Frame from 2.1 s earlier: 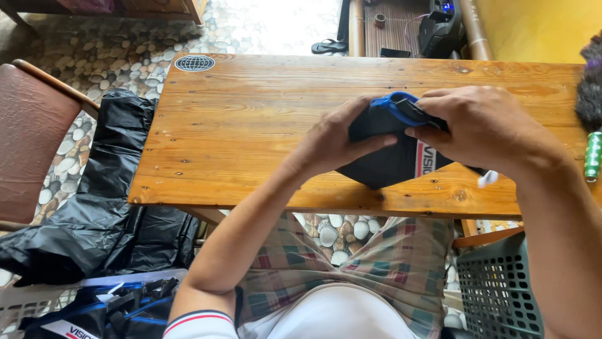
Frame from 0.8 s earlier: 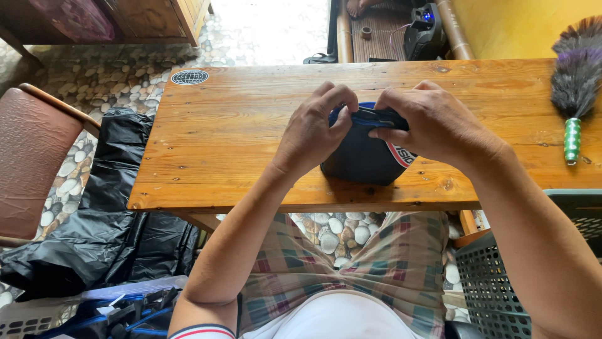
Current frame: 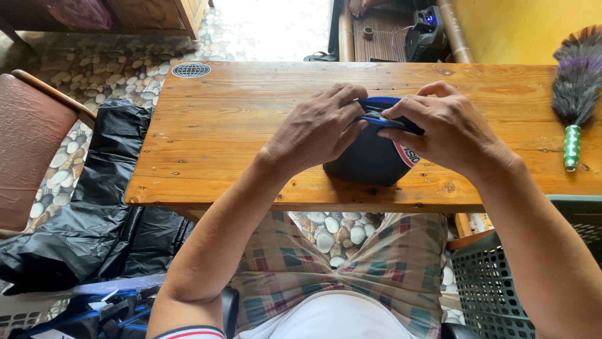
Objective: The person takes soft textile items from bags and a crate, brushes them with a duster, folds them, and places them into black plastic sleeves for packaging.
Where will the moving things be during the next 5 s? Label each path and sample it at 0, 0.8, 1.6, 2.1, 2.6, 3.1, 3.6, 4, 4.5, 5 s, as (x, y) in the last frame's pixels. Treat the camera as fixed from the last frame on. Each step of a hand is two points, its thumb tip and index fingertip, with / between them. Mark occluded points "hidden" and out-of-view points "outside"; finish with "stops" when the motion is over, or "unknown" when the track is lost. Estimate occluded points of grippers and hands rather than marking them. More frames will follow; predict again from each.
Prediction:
left hand: (368, 127)/(359, 120) (363, 126)/(354, 125) (361, 124)/(360, 116) (363, 135)/(353, 122) (358, 127)/(352, 129) (357, 128)/(353, 130) (352, 132)/(351, 132) (352, 132)/(351, 132) (352, 130)/(357, 104) (355, 139)/(350, 114)
right hand: (385, 143)/(387, 119) (384, 145)/(387, 129) (380, 140)/(387, 130) (381, 139)/(387, 131) (380, 135)/(389, 131) (378, 134)/(379, 120) (374, 135)/(377, 117) (378, 139)/(387, 132) (376, 136)/(390, 135) (375, 130)/(373, 122)

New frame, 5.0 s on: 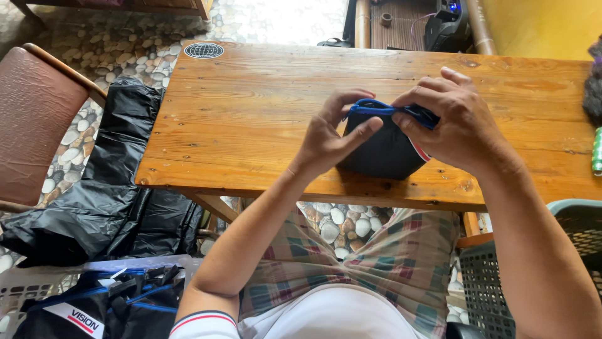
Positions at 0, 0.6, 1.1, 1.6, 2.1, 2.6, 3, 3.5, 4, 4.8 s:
left hand: (375, 130)/(371, 103) (374, 125)/(372, 107) (375, 123)/(368, 118) (376, 119)/(370, 118) (373, 118)/(371, 109) (372, 120)/(370, 109) (371, 122)/(368, 105) (370, 122)/(370, 102) (365, 121)/(367, 106) (364, 127)/(363, 116)
right hand: (396, 122)/(394, 114) (398, 123)/(398, 115) (396, 123)/(395, 114) (388, 115)/(390, 110) (387, 116)/(390, 108) (379, 121)/(374, 102) (375, 124)/(371, 103) (377, 131)/(373, 113) (354, 121)/(344, 107) (339, 135)/(354, 122)

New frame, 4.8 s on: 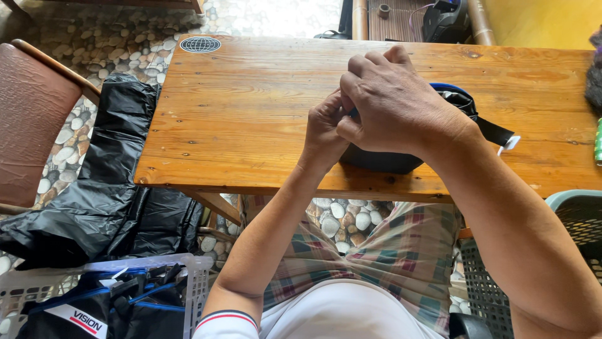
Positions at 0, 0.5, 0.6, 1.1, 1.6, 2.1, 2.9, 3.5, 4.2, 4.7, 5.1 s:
black pouch with blue zipper: (391, 137) (397, 130) (398, 129) (388, 136) (371, 130) (378, 130) (381, 131) (373, 131) (374, 136) (380, 140) (379, 138)
left hand: (368, 120)/(368, 109) (369, 114)/(366, 103) (369, 111)/(366, 104) (371, 109)/(370, 93) (349, 106)/(344, 99) (393, 126)/(386, 105) (389, 121)/(373, 114) (390, 124)/(374, 116) (387, 127)/(371, 120) (400, 122)/(399, 105) (399, 126)/(387, 114)
right hand: (344, 129)/(358, 114) (365, 93)/(361, 93) (369, 97)/(360, 90) (388, 84)/(385, 78) (389, 135)/(404, 104) (393, 134)/(397, 116) (388, 128)/(410, 106) (388, 127)/(403, 109) (405, 127)/(411, 118) (404, 127)/(408, 121) (405, 129)/(408, 121)

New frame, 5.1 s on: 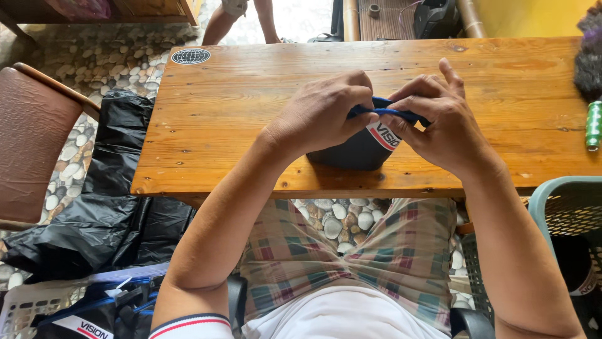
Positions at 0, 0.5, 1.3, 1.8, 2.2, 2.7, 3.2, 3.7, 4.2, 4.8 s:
left hand: (379, 124)/(367, 113) (376, 125)/(365, 122) (370, 120)/(372, 115) (369, 120)/(382, 87) (373, 117)/(383, 102) (376, 118)/(387, 102) (387, 138)/(392, 122) (386, 131)/(384, 124) (385, 133)/(382, 125) (381, 119)/(386, 107)
right hand: (385, 126)/(388, 119) (394, 125)/(403, 94) (391, 120)/(399, 111) (395, 125)/(420, 87) (399, 123)/(433, 114) (400, 124)/(409, 117) (403, 130)/(412, 127) (406, 126)/(413, 123) (404, 121)/(424, 67) (407, 118)/(421, 79)

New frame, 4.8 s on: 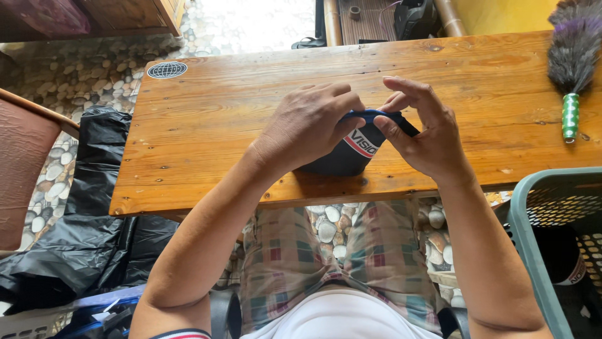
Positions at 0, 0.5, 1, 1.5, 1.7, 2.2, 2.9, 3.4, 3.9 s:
black pouch with blue zipper: (344, 145) (345, 145) (345, 143) (338, 144) (340, 146) (332, 147) stops
left hand: (354, 128)/(359, 116) (357, 127)/(355, 126) (357, 125)/(353, 124) (348, 132)/(346, 123) (353, 132)/(347, 129) (340, 132)/(338, 128) (317, 119)/(317, 118) (286, 124)/(305, 111) (296, 120)/(308, 113)
right hand: (381, 126)/(390, 86) (368, 129)/(367, 116) (364, 136)/(360, 119) (361, 137)/(364, 125) (362, 145)/(355, 115) (354, 148)/(351, 121) (352, 140)/(352, 124) (351, 138)/(348, 121) (351, 137)/(348, 120)

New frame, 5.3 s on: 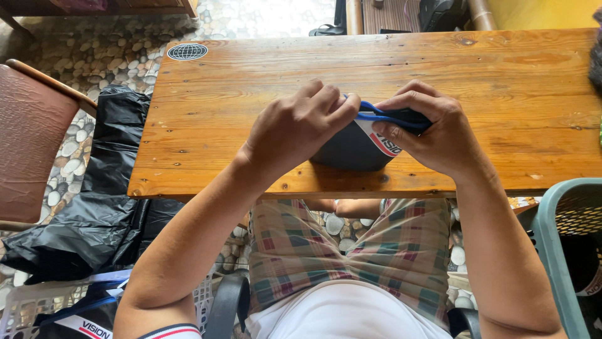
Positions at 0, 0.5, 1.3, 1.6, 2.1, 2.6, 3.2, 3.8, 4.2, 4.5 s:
black pouch with blue zipper: (357, 137) (362, 139) (366, 135) (366, 134) (368, 134) (365, 133) (365, 133) (365, 133) (364, 132) (367, 121)
left hand: (330, 104)/(350, 105) (369, 101)/(379, 103) (391, 99)/(394, 108) (395, 107)/(396, 110) (396, 109)/(406, 105) (389, 109)/(397, 110) (393, 110)/(400, 110) (408, 114)/(413, 114) (425, 109)/(432, 101) (349, 77)/(323, 29)
right hand: (377, 134)/(378, 113) (379, 130)/(385, 114) (386, 134)/(423, 96) (403, 130)/(415, 116) (406, 133)/(418, 123) (413, 124)/(420, 115) (410, 128)/(416, 116) (412, 126)/(434, 98) (410, 121)/(412, 108) (419, 113)/(420, 97)

